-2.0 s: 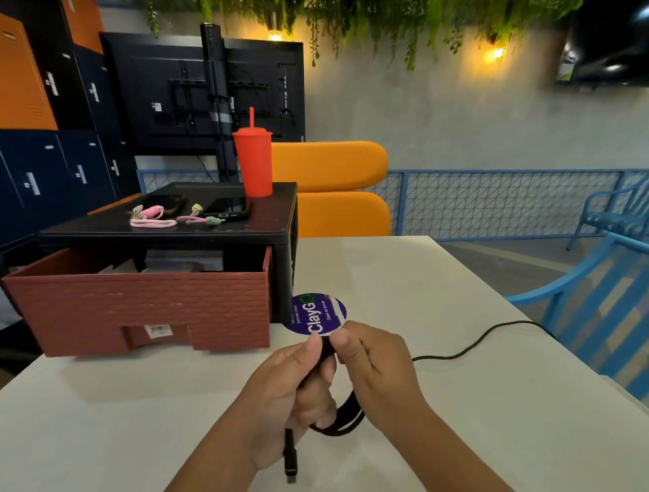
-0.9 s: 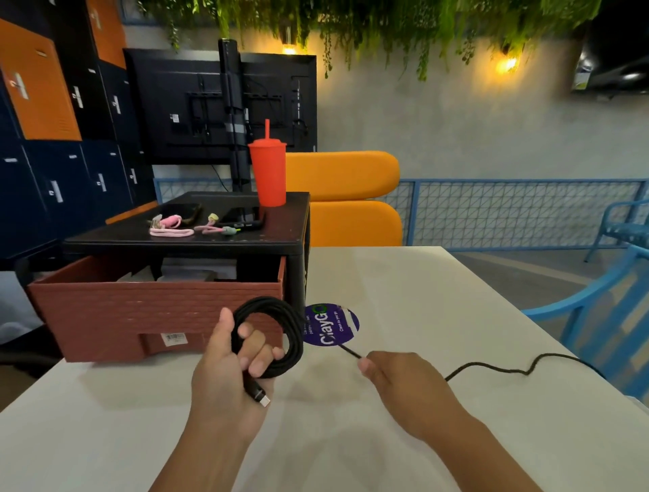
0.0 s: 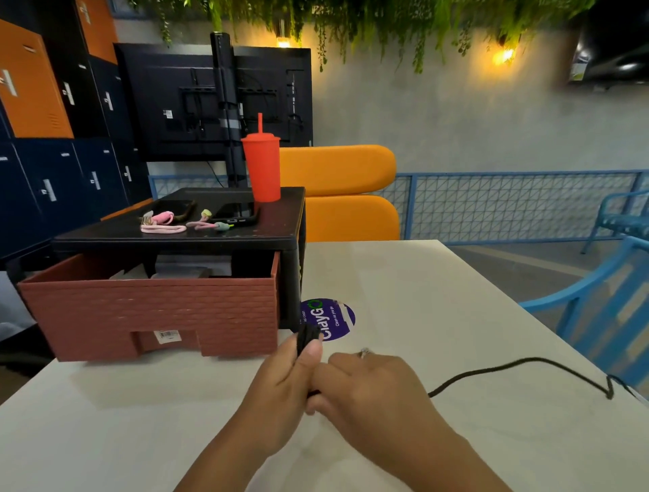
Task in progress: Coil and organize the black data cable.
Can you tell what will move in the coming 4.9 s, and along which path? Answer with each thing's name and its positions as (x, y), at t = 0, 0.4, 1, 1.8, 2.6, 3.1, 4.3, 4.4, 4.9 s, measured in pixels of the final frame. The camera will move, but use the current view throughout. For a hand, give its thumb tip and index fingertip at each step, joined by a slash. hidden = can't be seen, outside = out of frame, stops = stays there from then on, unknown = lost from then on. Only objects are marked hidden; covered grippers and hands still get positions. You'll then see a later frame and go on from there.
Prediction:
black data cable: (308, 350) (334, 390) (347, 376) (300, 362) (276, 340) (283, 333) (334, 388) (331, 384) (317, 354)
left hand: (323, 339)/(341, 352) (301, 327)/(339, 386) (318, 332)/(359, 357) (286, 316)/(293, 346) (250, 304)/(260, 322) (299, 329)/(311, 315) (337, 367)/(320, 386) (343, 369)/(326, 379) (310, 331)/(296, 357)
right hand: (306, 394)/(318, 398) (340, 343)/(333, 339) (363, 302)/(353, 348) (347, 334)/(337, 360) (313, 403)/(322, 406) (285, 408)/(302, 403) (341, 344)/(335, 355) (338, 336)/(334, 354) (363, 328)/(366, 353)

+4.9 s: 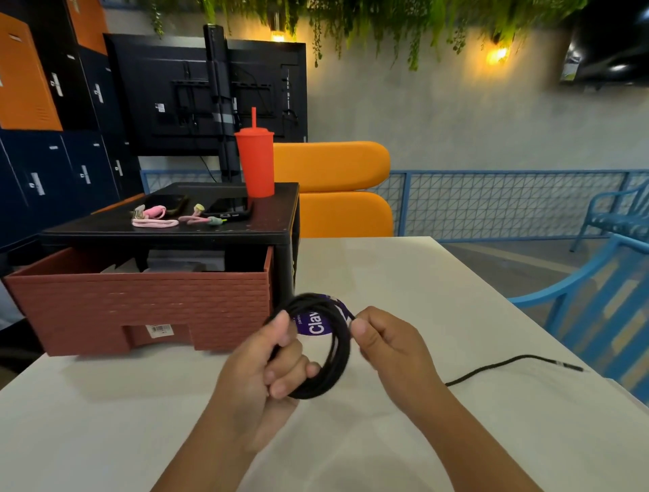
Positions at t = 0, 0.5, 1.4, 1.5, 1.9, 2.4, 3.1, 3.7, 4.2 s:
black data cable: (309, 346) (308, 360) (285, 335) (295, 346) (314, 358) (286, 338) (292, 339) (254, 322) (310, 346)
left hand: (302, 323)/(288, 349) (315, 341)/(298, 362) (269, 317)/(257, 342) (305, 341)/(293, 342) (298, 314)/(290, 360) (247, 285)/(268, 343) (252, 293)/(276, 344) (209, 291)/(243, 315) (276, 324)/(324, 340)
right hand: (355, 321)/(357, 346) (397, 290)/(406, 330) (353, 321)/(372, 352) (374, 304)/(391, 342) (382, 299)/(401, 339) (360, 310)/(377, 346) (360, 318)/(385, 352) (297, 384)/(323, 393) (299, 413)/(314, 422)

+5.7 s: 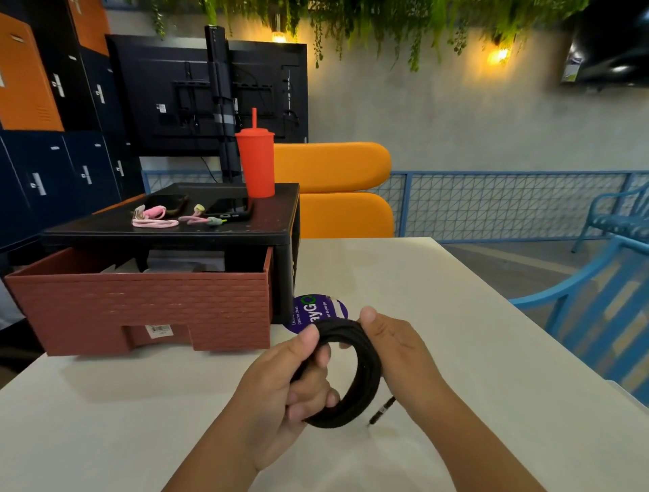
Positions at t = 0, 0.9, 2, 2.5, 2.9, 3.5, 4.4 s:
black data cable: (337, 372) (348, 358) (330, 389) (331, 355) (289, 341) (308, 369) (318, 357)
left hand: (325, 330)/(330, 370) (303, 343)/(315, 333) (342, 353)/(343, 352) (312, 313)/(331, 347) (257, 298)/(272, 335) (294, 318)/(296, 359) (306, 326)/(337, 337)
right hand: (357, 296)/(346, 346) (360, 304)/(358, 348) (326, 332)/(334, 360) (351, 303)/(352, 348) (361, 320)/(352, 333) (397, 313)/(387, 313) (386, 301)/(387, 317)

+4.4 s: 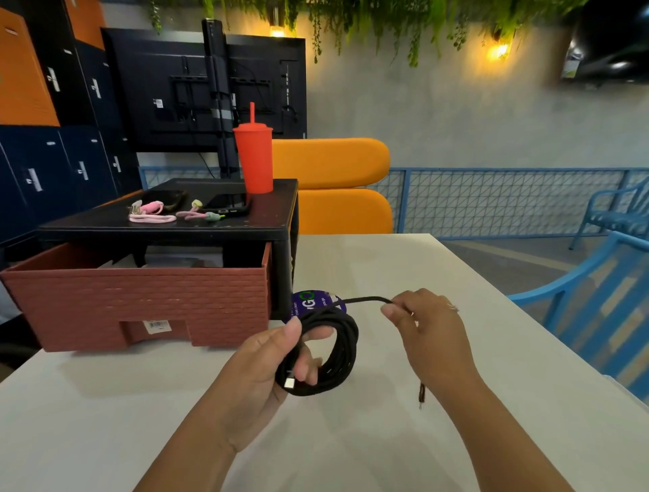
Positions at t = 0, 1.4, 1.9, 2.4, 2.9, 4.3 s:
black data cable: (316, 352) (324, 376) (318, 363) (276, 335) (273, 332) (308, 336)
left hand: (304, 321)/(335, 332) (303, 312)/(316, 373) (298, 310)/(311, 362) (254, 294)/(271, 338) (243, 292)/(265, 332) (291, 306)/(298, 350)
right hand: (385, 296)/(385, 312) (336, 336)/(317, 337) (320, 373)/(308, 352) (338, 410)/(307, 335) (369, 341)/(366, 339) (308, 352)/(316, 334)

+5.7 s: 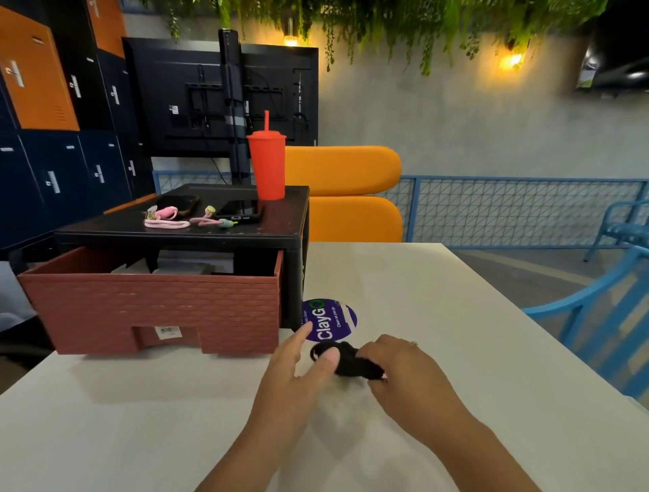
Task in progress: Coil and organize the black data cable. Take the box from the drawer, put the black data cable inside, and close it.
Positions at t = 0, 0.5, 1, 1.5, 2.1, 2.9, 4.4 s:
black data cable: (347, 361) (355, 390) (397, 396) (446, 396) (477, 412) stops
red-brown plastic drawer: (154, 306) (154, 306) (154, 306) (154, 306) (154, 306) (160, 303) (108, 431)
left hand: (331, 344)/(314, 313) (362, 401)/(344, 349) (385, 392)/(381, 355) (387, 419)/(379, 374) (302, 357)/(299, 318) (203, 278)/(205, 288) (138, 338)/(106, 311)
right hand: (370, 366)/(346, 351) (364, 402)/(358, 346) (381, 424)/(389, 351) (434, 423)/(451, 361) (413, 328)/(425, 299) (259, 227)/(271, 220) (258, 229)/(274, 225)

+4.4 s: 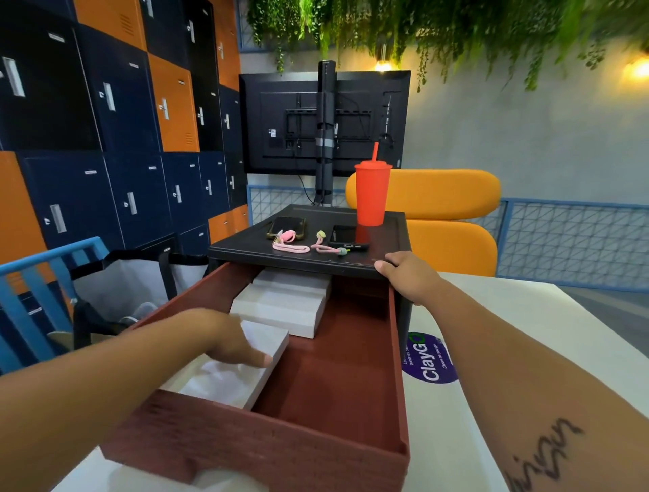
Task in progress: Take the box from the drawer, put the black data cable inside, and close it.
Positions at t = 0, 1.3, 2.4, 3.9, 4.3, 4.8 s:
white cardboard box: (231, 367) (538, 349) outside outside outside outside
left hand: (277, 354)/(246, 322) (547, 466)/(511, 306) outside/(497, 473) outside/(462, 456) outside/(461, 457) outside/(465, 458)
right hand: (374, 260)/(385, 256) (643, 335)/(614, 280) outside unknown

